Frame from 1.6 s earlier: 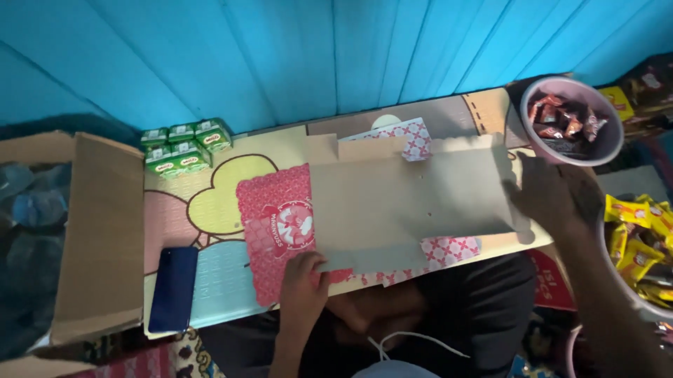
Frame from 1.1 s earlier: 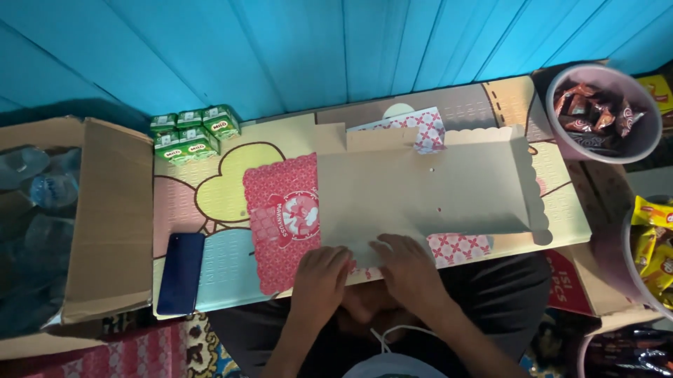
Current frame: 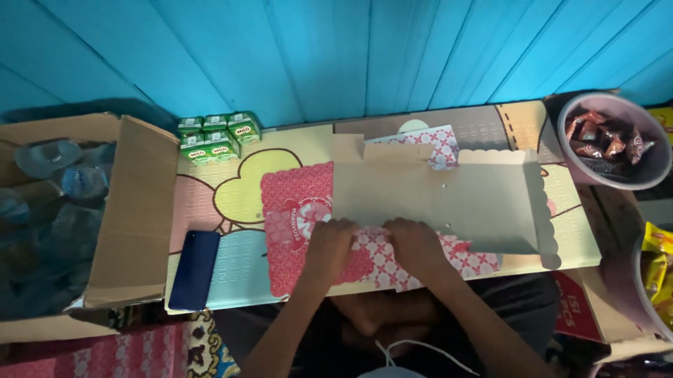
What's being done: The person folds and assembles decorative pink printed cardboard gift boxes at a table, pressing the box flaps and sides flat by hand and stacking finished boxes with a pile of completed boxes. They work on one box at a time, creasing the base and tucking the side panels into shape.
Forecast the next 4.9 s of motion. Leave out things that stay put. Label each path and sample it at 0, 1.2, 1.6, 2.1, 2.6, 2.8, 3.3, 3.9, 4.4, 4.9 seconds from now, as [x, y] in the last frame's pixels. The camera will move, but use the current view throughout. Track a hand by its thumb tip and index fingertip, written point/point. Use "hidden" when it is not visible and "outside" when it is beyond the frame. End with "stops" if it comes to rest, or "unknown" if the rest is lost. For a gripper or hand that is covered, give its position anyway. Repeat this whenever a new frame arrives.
left hand: [350, 238]/[354, 237] [343, 259]/[351, 244] [345, 262]/[351, 248] [343, 243]/[346, 226] [343, 245]/[337, 216] [345, 248]/[337, 215] [342, 241]/[337, 214] [337, 239]/[335, 213] [345, 246]/[338, 213] [347, 249]/[339, 215]
right hand: [392, 236]/[386, 232] [386, 257]/[386, 245] [388, 258]/[389, 249] [384, 241]/[385, 224] [356, 249]/[362, 204] [356, 250]/[362, 204] [344, 246]/[355, 199] [351, 248]/[353, 199] [357, 251]/[352, 201] [358, 249]/[352, 202]

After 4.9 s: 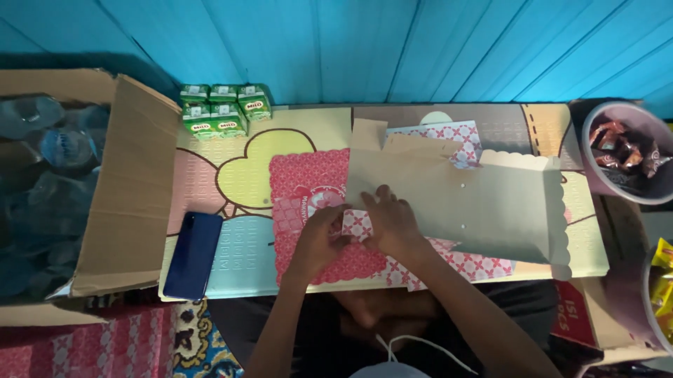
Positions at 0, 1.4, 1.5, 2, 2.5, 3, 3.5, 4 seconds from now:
left hand: [356, 243]/[350, 208] [349, 240]/[346, 206] [351, 242]/[345, 204] [361, 248]/[362, 216] [375, 260]/[374, 261] [374, 234]/[374, 235] [376, 229]/[375, 232] [371, 256]/[372, 254]
right hand: [367, 244]/[363, 194] [362, 246]/[364, 203] [367, 250]/[368, 207] [457, 278]/[464, 253] [460, 272]/[459, 267] [456, 247]/[454, 244] [462, 242]/[457, 238] [458, 266]/[457, 261]

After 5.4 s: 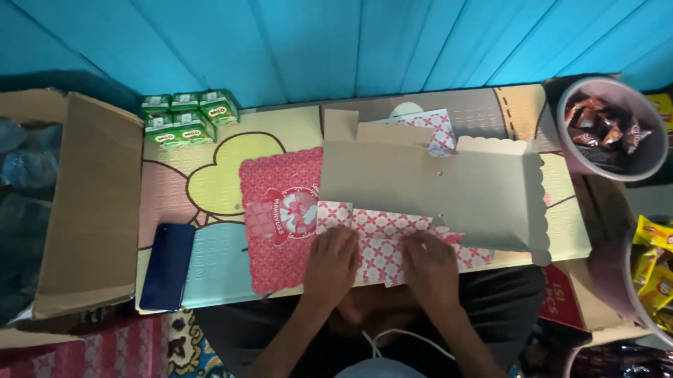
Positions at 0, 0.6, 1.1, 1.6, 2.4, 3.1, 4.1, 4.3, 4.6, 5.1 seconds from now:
unfolded cardboard gift box with pink print: [429, 192] [430, 185] [430, 188] [431, 193] [428, 202] [428, 205] [422, 217] stops
left hand: [358, 250]/[357, 234] [356, 267]/[351, 235] [356, 260]/[352, 231] [352, 261]/[351, 231] [329, 295]/[325, 281] [325, 234]/[309, 212] [335, 213]/[305, 200] [332, 211]/[303, 199] [331, 201]/[303, 190] [327, 193]/[306, 182]
right hand: [405, 250]/[402, 238] [382, 256]/[379, 237] [426, 261]/[430, 245] [430, 255]/[436, 242] [424, 290]/[423, 279] [354, 189]/[355, 156] [335, 201]/[339, 168] [337, 199]/[345, 164] [336, 202]/[341, 167] [341, 197]/[336, 168]

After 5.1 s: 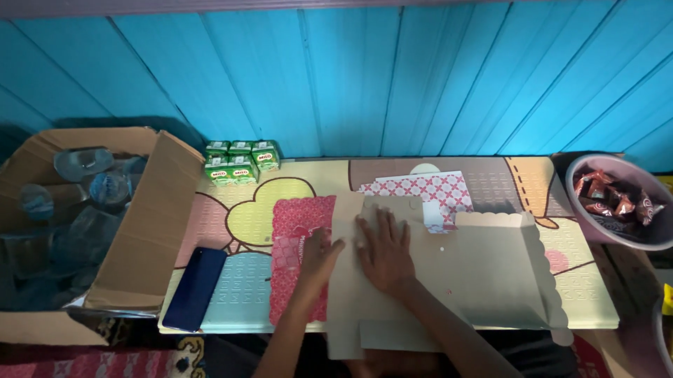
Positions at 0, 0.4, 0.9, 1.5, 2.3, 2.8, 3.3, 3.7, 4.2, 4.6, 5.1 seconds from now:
left hand: [347, 242]/[329, 232] [350, 249]/[340, 218] [349, 235]/[343, 216] [352, 234]/[340, 210] [356, 256]/[333, 217] [356, 263]/[336, 223] [350, 284]/[337, 240] [359, 284]/[338, 245] [359, 288]/[334, 245] [355, 292]/[337, 249] [352, 306]/[337, 261]
right hand: [360, 245]/[358, 219] [361, 245]/[359, 219] [360, 245]/[359, 219] [360, 246]/[359, 219] [361, 248]/[360, 219] [362, 249]/[360, 219] [362, 252]/[363, 220] [365, 252]/[363, 222] [362, 276]/[361, 242] stops

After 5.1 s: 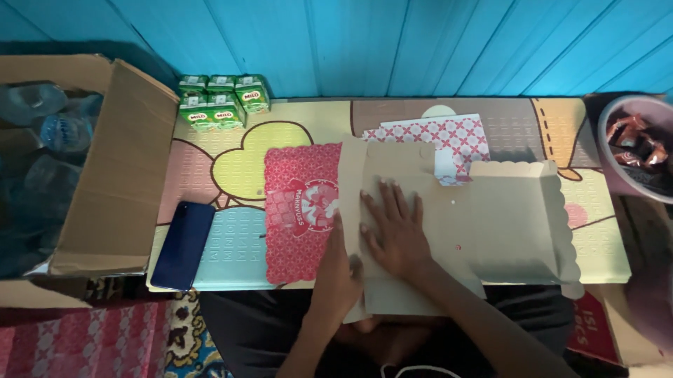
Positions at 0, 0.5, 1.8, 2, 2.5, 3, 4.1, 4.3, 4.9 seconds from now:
unfolded cardboard gift box with pink print: [448, 225] [444, 225] [435, 212] stops
left hand: [353, 264]/[338, 217] [349, 254]/[337, 209] [341, 254]/[325, 204] [341, 256]/[327, 205] [345, 250]/[328, 199] [342, 246]/[322, 193] [340, 238]/[328, 191] [340, 239]/[326, 190] [337, 224]/[323, 175]
right hand: [365, 231]/[367, 193] [363, 224]/[364, 188] [357, 246]/[356, 211] stops

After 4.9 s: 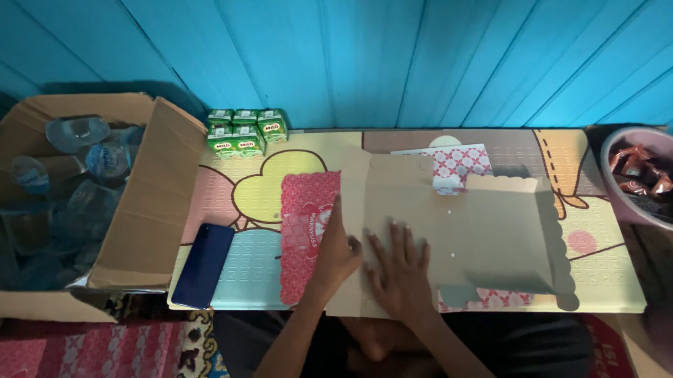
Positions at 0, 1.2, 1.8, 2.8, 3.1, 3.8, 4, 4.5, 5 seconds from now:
left hand: [350, 246]/[338, 199] [349, 238]/[336, 205] [350, 226]/[329, 203] [352, 190]/[331, 176] [351, 188]/[329, 172] [356, 196]/[335, 173] [356, 198]/[335, 175] [349, 205]/[332, 180] [347, 208]/[334, 181]
right hand: [370, 270]/[372, 234] [371, 279]/[372, 242] [360, 201]/[356, 175] [362, 196]/[356, 170] [362, 195]/[356, 170] [361, 196]/[354, 170] stops

